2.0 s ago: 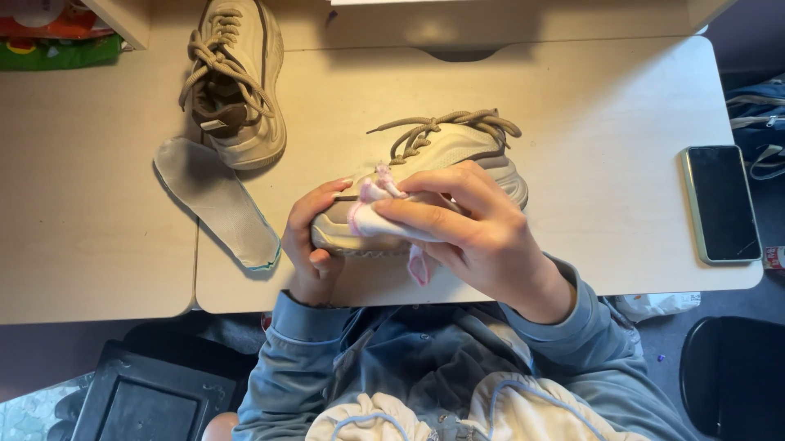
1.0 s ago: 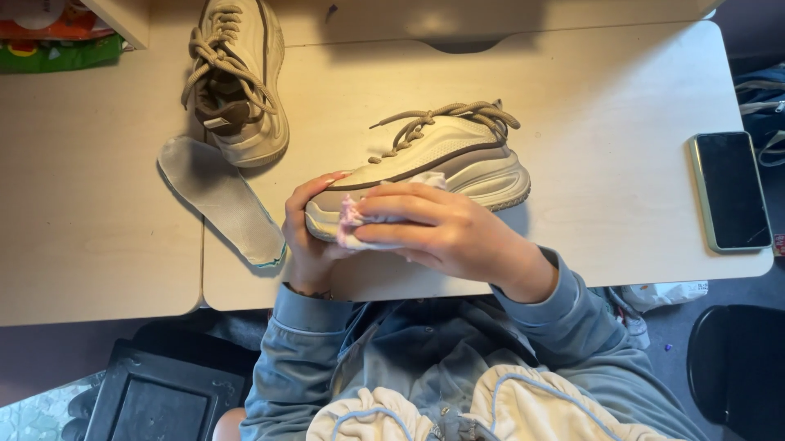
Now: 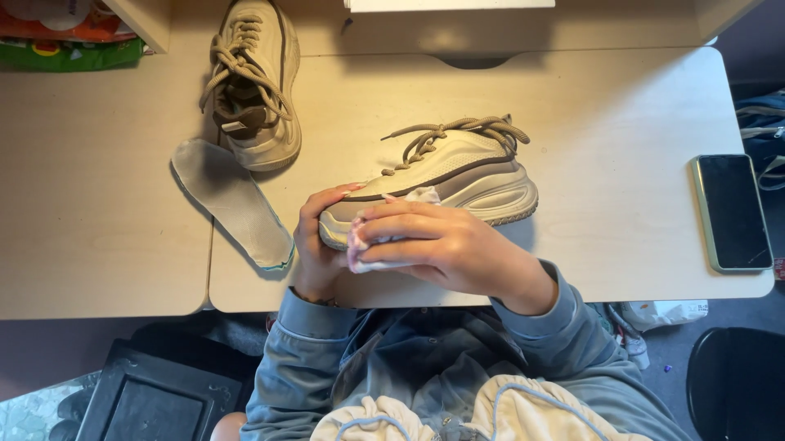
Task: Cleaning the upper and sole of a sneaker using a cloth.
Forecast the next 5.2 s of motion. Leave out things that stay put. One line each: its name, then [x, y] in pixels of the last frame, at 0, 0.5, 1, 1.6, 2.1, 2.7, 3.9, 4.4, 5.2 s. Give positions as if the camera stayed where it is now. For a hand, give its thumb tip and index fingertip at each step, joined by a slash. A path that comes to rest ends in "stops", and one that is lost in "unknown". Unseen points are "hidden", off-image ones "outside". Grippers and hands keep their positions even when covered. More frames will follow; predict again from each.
white cloth with pink edging: [372, 238] [366, 198] [377, 235] [403, 232] [367, 197] [422, 226] [431, 217] [388, 219] [443, 209]
left hand: [368, 237]/[339, 195] [369, 215]/[347, 189] [376, 239]/[336, 188] [378, 254]/[317, 183] [366, 227]/[316, 187] [371, 247]/[308, 177] [353, 219]/[350, 186] [358, 222]/[361, 217] [364, 227]/[363, 225]
right hand: [384, 263]/[360, 258] [311, 242]/[297, 238] [383, 249]/[364, 236] [403, 249]/[386, 241] [304, 223]/[304, 220] [438, 233]/[414, 222] [444, 215]/[420, 200] [398, 230]/[374, 212] [455, 210]/[434, 193]

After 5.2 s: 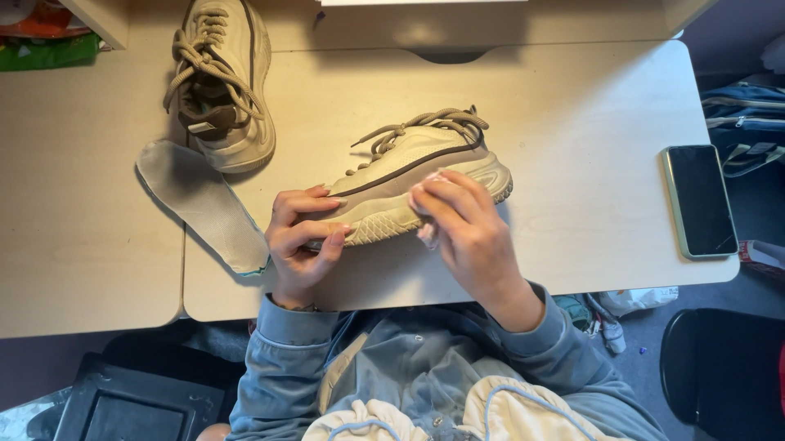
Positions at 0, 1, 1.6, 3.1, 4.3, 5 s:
white cloth with pink edging: [426, 208] [436, 207] [430, 253] [398, 200] [395, 220] [462, 187]
right hand: [438, 209]/[415, 193] [447, 214]/[440, 186] [447, 240]/[430, 228] [411, 222]/[398, 197] [403, 235]/[387, 210] [481, 202]/[466, 176]

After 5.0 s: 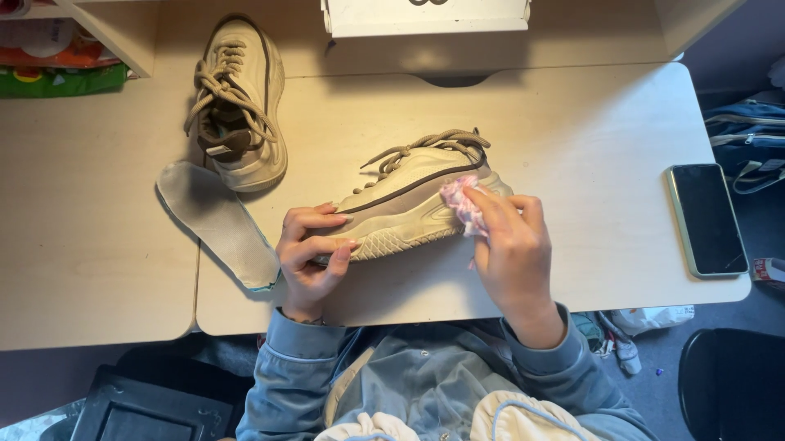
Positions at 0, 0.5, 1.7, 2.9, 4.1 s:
white cloth with pink edging: [465, 203] [405, 227] [404, 228] [485, 203] [512, 208]
left hand: [352, 245]/[351, 243] [350, 241]/[350, 239] [331, 249]/[306, 218] [323, 249]/[287, 201] [336, 244]/[306, 214]
right hand: [484, 218]/[469, 192] [417, 250]/[402, 216] [420, 241]/[405, 214] [502, 217]/[481, 191] [533, 224]/[510, 186]

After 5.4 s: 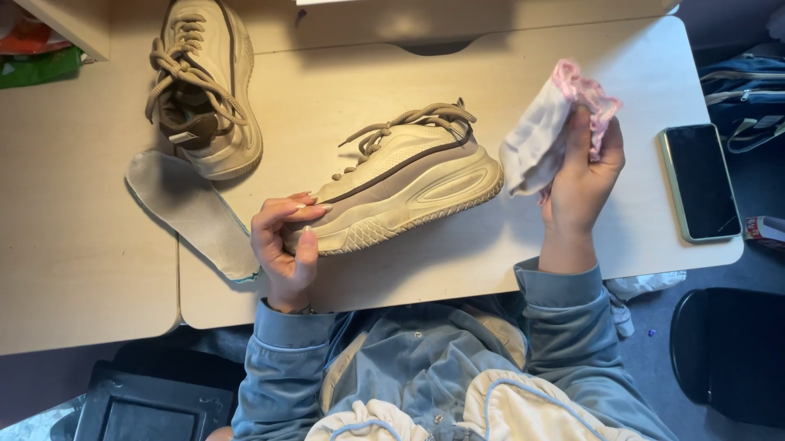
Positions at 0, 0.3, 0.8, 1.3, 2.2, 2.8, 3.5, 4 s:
white cloth with pink edging: [554, 126] [477, 170] [478, 165] [466, 192] [467, 183] [513, 158] [485, 160] [472, 168]
left hand: [313, 230]/[298, 209] [309, 229]/[306, 213] [310, 230]/[316, 219] [310, 228]/[320, 221] [310, 233]/[322, 225] stops
right hand: [590, 111]/[578, 110] [468, 183]/[503, 115] [482, 164]/[492, 159] [491, 249]/[460, 177] [474, 175]/[468, 154] [506, 145]/[496, 152] [486, 155]/[480, 135] [469, 160]/[475, 140]

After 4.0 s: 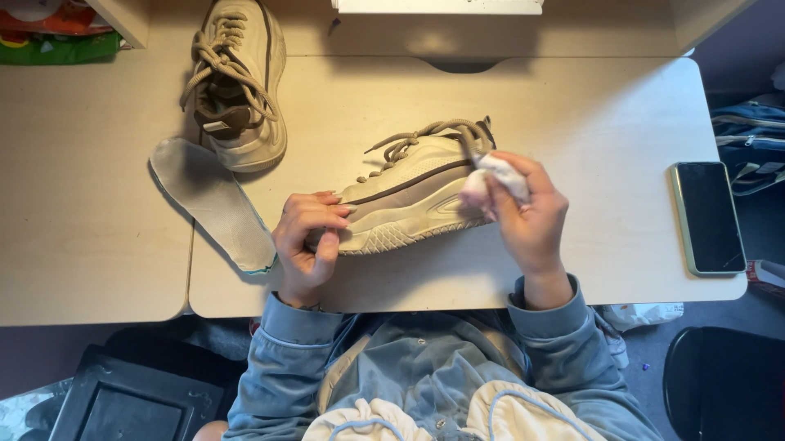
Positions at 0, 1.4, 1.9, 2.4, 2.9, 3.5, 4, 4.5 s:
white cloth with pink edging: [494, 181] [518, 169] [518, 168] [523, 166] [533, 171] [498, 193] [525, 181] [524, 175]
right hand: [492, 173]/[499, 154] [517, 161]/[501, 167] [528, 156]/[509, 158] [536, 161]/[521, 158] [554, 159]/[536, 155] [508, 187]/[510, 181] [521, 169]/[508, 174] [525, 162]/[515, 164]

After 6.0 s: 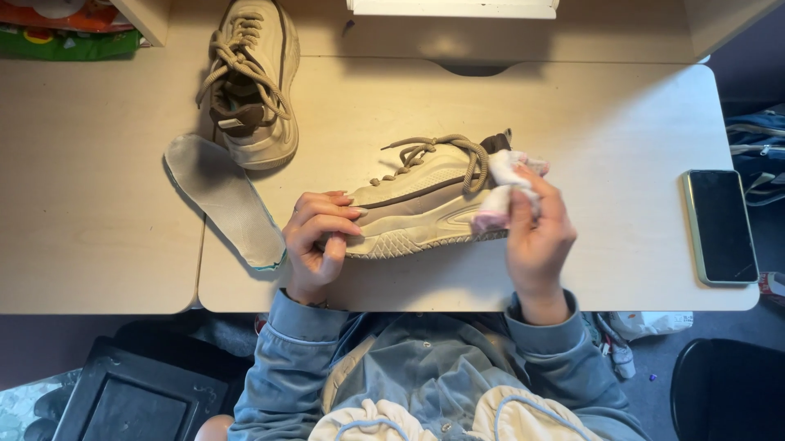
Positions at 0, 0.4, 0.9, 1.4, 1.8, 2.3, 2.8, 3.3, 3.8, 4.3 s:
white cloth with pink edging: [505, 190] [414, 212] [430, 209] [531, 184] [530, 184] [531, 177] [487, 203] [424, 216] [532, 196] [534, 200]
left hand: [343, 233]/[357, 233] [343, 231]/[358, 230] [344, 231]/[359, 231] [343, 232]/[358, 234] [344, 235]/[359, 237] [345, 236]/[360, 237] [345, 234]/[360, 236] [344, 233]/[361, 234] [341, 232]/[358, 234] [339, 229]/[351, 216]
right hand: [520, 191]/[522, 179] [406, 237]/[398, 217] [429, 231]/[419, 216] [543, 190]/[536, 166] [536, 173]/[515, 175] [537, 175]/[523, 166] [487, 215]/[488, 196] [432, 237]/[419, 220] [544, 202]/[531, 181] [527, 194]/[517, 177]

